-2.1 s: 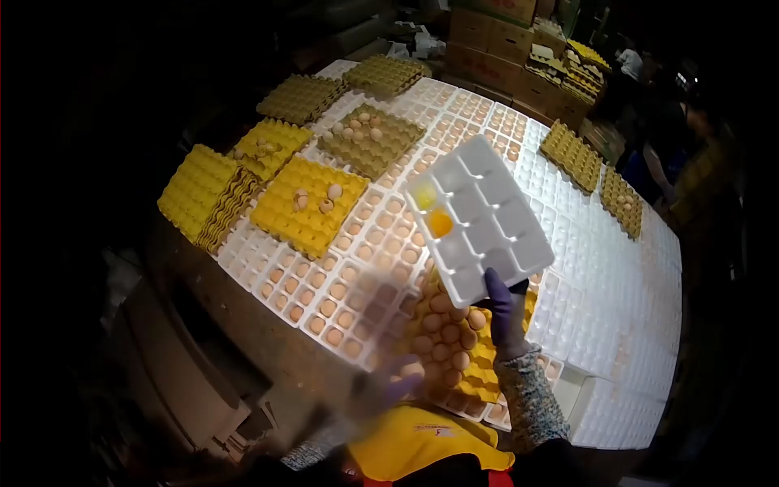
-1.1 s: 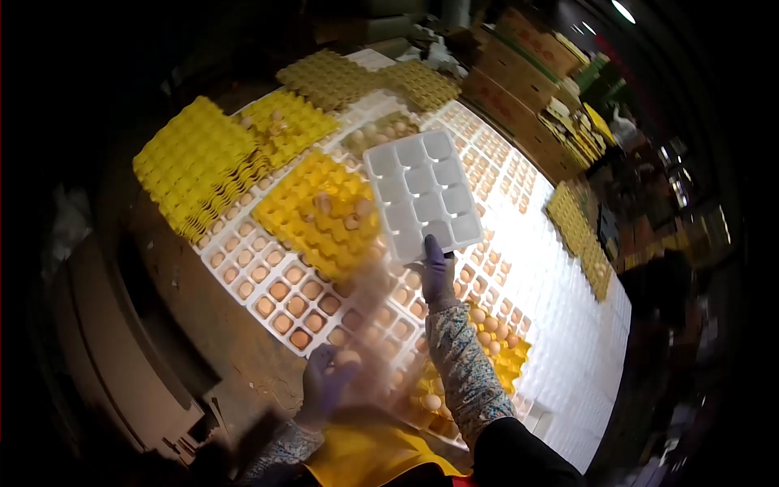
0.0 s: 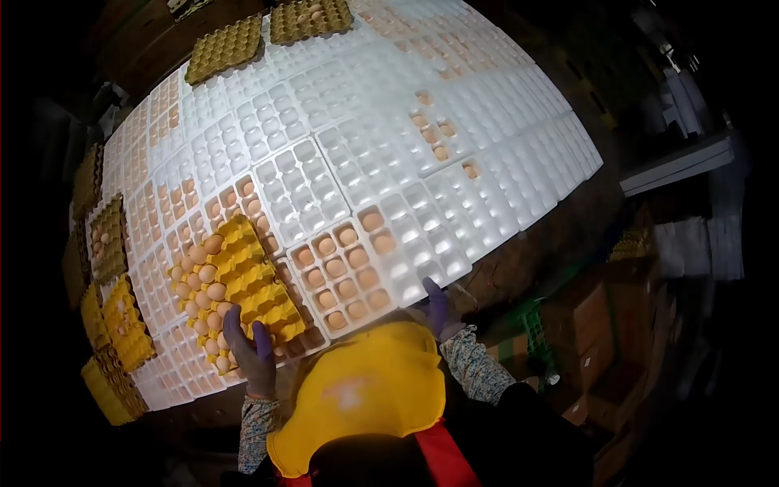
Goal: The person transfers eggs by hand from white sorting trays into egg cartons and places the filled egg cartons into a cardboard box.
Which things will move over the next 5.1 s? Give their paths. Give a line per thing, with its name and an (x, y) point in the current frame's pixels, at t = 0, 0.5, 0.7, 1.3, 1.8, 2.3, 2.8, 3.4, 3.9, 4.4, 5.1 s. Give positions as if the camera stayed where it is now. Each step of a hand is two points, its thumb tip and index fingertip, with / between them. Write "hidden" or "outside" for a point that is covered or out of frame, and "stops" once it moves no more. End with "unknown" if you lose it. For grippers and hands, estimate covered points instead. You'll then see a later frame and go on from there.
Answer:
handful of brown eggs: hidden hidden (211, 363) (176, 322) (192, 316) (328, 311) (380, 277) hidden hidden hidden hidden
handful of brown eggs: hidden hidden (249, 348) (244, 317) (223, 312) (421, 247) (429, 254) (429, 254) hidden hidden hidden
handful of brown eggs: hidden hidden hidden hidden hidden hidden hidden hidden (195, 268) (181, 261) (251, 176)
left hand: (255, 323)/(236, 307) (237, 370)/(226, 355) (205, 365)/(202, 357) (196, 339)/(194, 327) (198, 328)/(188, 312) (338, 335)/(329, 310) (399, 282)/(393, 270) (292, 288)/(281, 271) (196, 311)/(188, 296) (184, 286)/(179, 272) (225, 241)/(215, 222)
right hand: (421, 284)/(418, 279) (254, 367)/(245, 355) (253, 351)/(247, 339) (236, 337)/(228, 324) (229, 323)/(221, 311) (399, 267)/(410, 251) (428, 243)/(422, 232) (360, 255)/(348, 240) (194, 286)/(192, 276) (200, 270)/(199, 264) (245, 203)/(243, 187)

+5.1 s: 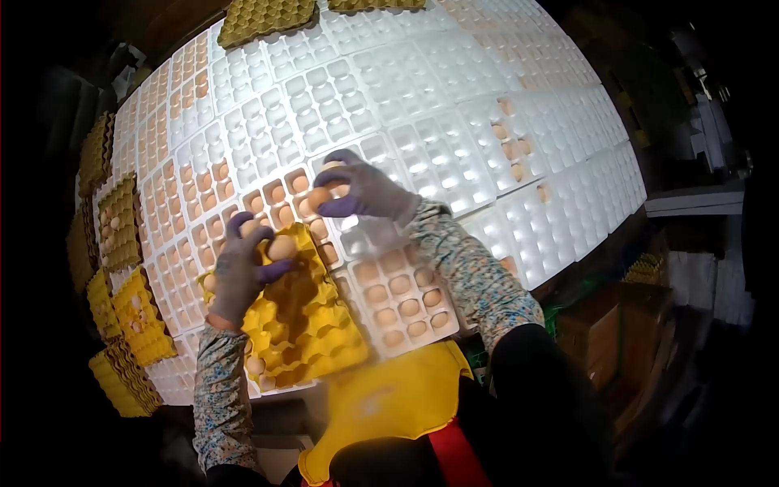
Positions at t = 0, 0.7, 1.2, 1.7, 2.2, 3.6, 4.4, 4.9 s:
yellow pulp egg tray: (290, 310) (290, 310) (290, 310) (290, 310) (290, 310) (290, 310) (290, 310) (284, 294)
handful of brown eggs: (326, 186) (336, 221) hidden hidden hidden hidden hidden hidden
left hand: (286, 265)/(273, 240) (294, 222)/(283, 197) (198, 284)/(187, 277) (238, 323)/(229, 326) (237, 364)/(231, 361) (375, 139)/(359, 128) (249, 392)/(244, 383) (258, 394)/(246, 375)
right hand: (317, 221)/(311, 197) (332, 186)/(327, 167) (210, 270)/(205, 259) (197, 298)/(204, 293) (221, 336)/(206, 336) (410, 170)/(411, 146) (270, 392)/(259, 382) (269, 385)/(252, 366)

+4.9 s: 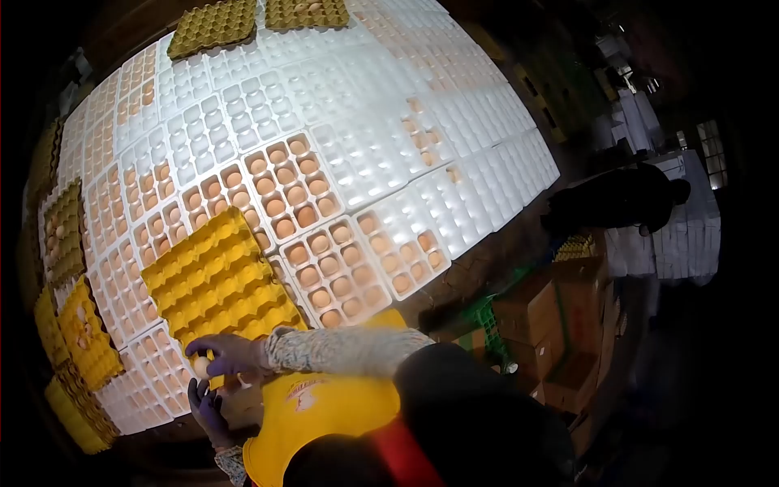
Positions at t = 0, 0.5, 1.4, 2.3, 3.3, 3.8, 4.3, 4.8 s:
yellow pulp egg tray: (223, 290) (211, 303) (94, 324) stops
handful of brown eggs: hidden hidden hidden hidden (241, 230) (217, 209) (208, 181) (266, 118)
handful of brown eggs: hidden hidden hidden hidden hidden (189, 243) (191, 205) (196, 169)
left hand: (208, 396)/(194, 378) (221, 379)/(213, 353) (257, 306)/(250, 302) (181, 177)/(182, 165) (219, 268)/(212, 254) (190, 239)/(189, 228) (181, 264)/(180, 256) (200, 186)/(197, 169)
right hand: (217, 368)/(199, 351) (380, 233)/(388, 211) (275, 305)/(267, 292) (198, 162)/(196, 158) (253, 235)/(247, 222) (216, 231)/(213, 226) (212, 201)/(208, 181) (262, 89)/(256, 84)

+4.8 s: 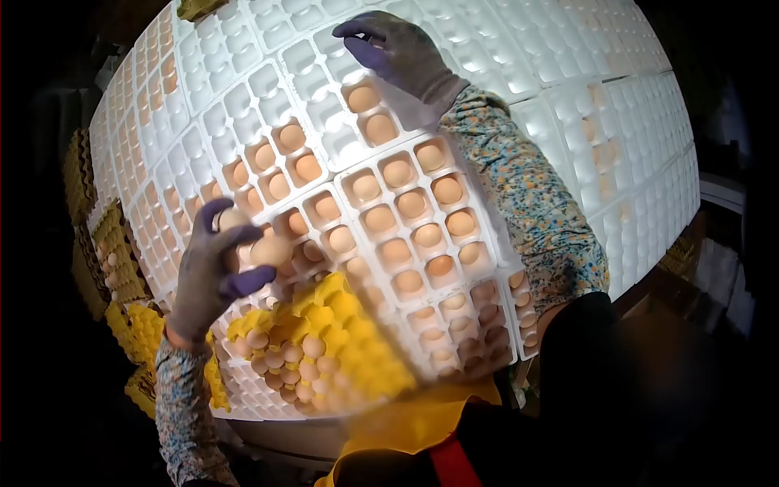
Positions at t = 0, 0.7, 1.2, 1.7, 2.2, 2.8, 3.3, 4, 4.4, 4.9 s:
handful of brown eggs: hidden hidden hidden (324, 417) (267, 376) (196, 305) (168, 169) hidden hidden hidden
handful of brown eggs: hidden hidden hidden (346, 407) (301, 367) (226, 282) (187, 102) hidden hidden hidden
left hand: (272, 273)/(258, 238) (365, 164)/(367, 139) (284, 405)/(274, 393) (323, 421)/(316, 411) (308, 410)/(300, 400) (215, 328)/(199, 305) (165, 173)/(157, 159) (294, 375)/(284, 364) (307, 417)/(295, 412) (296, 405)/(282, 392)
right hand: (353, 57)/(340, 47) (467, 238)/(458, 216) (316, 123)/(314, 106) (352, 412)/(347, 402) (335, 403)/(327, 395) (234, 320)/(227, 281) (169, 114)/(168, 102) (310, 363)/(304, 358) (322, 421)/(314, 415) (298, 390)/(290, 378)

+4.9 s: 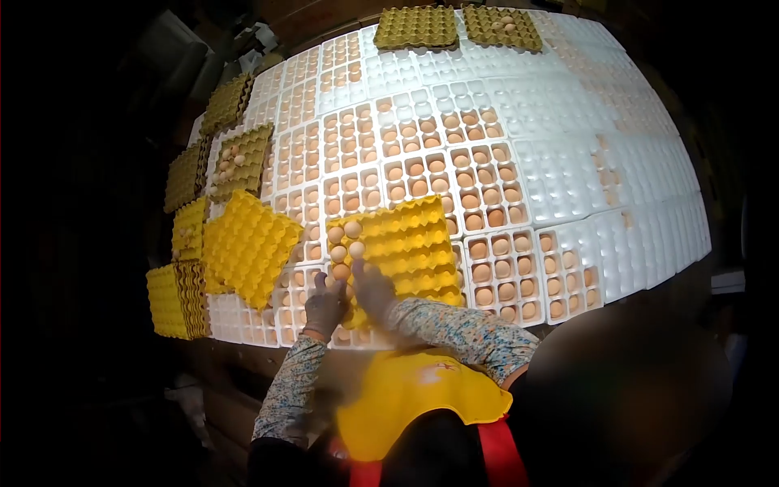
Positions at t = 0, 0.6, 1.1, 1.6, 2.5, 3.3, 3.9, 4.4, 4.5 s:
handful of brown eggs: hidden hidden hidden hidden (336, 252) (428, 99) hidden hidden hidden
left hand: (346, 303)/(342, 284) (392, 122)/(397, 102) (399, 119)/(396, 101) (323, 222)/(320, 214) (334, 261)/(332, 245) (425, 117)/(428, 102) (492, 98)/(487, 84) (339, 304)/(332, 304) (329, 302)/(325, 294)
right hand: (358, 287)/(358, 272) (422, 107)/(416, 97) (384, 69)/(387, 63) (374, 211)/(372, 197) (344, 256)/(346, 244) (462, 100)/(457, 93) (514, 124)/(514, 116) (445, 271)/(448, 260) (451, 265)/(449, 256)

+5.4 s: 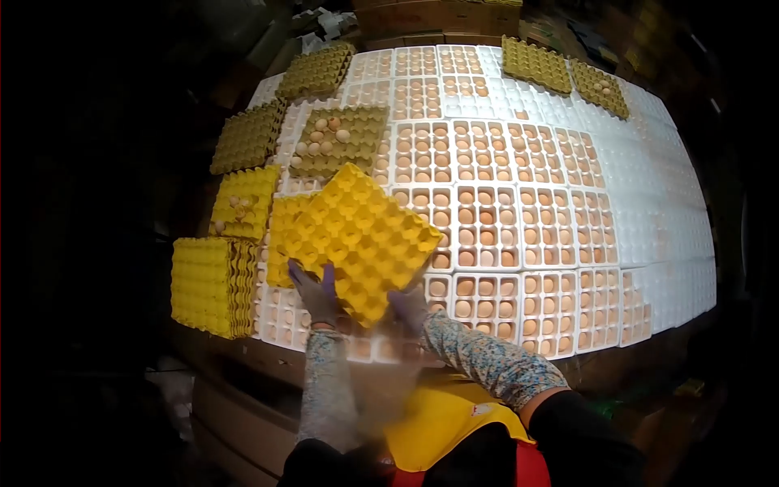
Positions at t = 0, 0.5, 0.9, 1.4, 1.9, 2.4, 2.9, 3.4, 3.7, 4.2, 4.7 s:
yellow pulp egg tray: (359, 241) (448, 249) (430, 218) hidden hidden hidden hidden hidden hidden (454, 237) (454, 237)
yellow pulp egg tray: (363, 246) (450, 248) (433, 215) hidden hidden hidden hidden hidden hidden (454, 237) (454, 237)
yellow tray full of eggs: hidden hidden hidden outside outside outside outside outside outside outside (647, 355)
left hand: (329, 267)/(293, 260) (408, 291)/(398, 280) (399, 260)/(423, 256) (586, 389)/(593, 369) outside outside outside outside outside outside (653, 330)/(650, 328)
right hand: (392, 291)/(399, 287) (473, 307)/(468, 297) (483, 302)/(480, 297) outside (501, 485)/(488, 481) outside outside outside outside outside (679, 361)/(670, 353)

